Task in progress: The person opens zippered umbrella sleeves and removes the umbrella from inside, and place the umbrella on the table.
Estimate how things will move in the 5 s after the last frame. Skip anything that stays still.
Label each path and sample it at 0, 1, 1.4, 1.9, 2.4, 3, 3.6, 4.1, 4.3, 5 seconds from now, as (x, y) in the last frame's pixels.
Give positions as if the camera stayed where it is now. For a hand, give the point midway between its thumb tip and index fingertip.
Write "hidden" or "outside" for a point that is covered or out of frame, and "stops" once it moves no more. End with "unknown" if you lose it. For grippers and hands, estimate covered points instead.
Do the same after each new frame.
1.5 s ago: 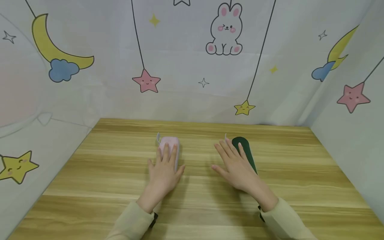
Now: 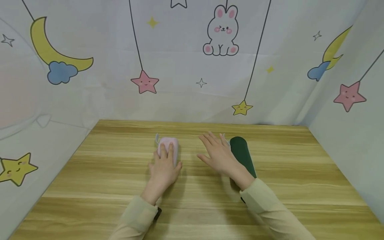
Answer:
left hand: (174, 152) (173, 152) (172, 152) (172, 152) (171, 154) (169, 155) (167, 155) (166, 156) stops

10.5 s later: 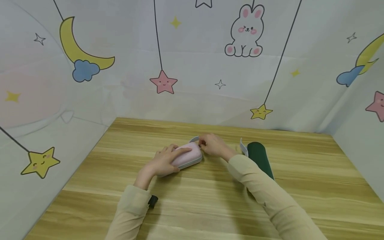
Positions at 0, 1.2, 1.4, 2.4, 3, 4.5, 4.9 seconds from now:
right hand: (197, 146) (199, 148) (200, 148) (201, 150) (202, 151) (204, 154) (204, 155)

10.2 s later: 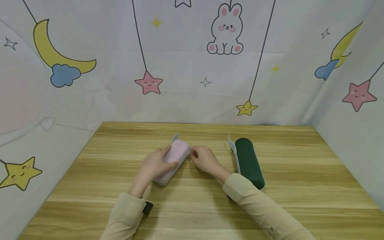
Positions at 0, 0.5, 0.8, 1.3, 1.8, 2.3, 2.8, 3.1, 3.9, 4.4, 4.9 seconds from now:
right hand: (189, 157) (188, 157) (188, 157) (187, 158) (187, 159) (187, 160) (186, 161) (186, 162) (186, 163) (186, 166) (187, 167)

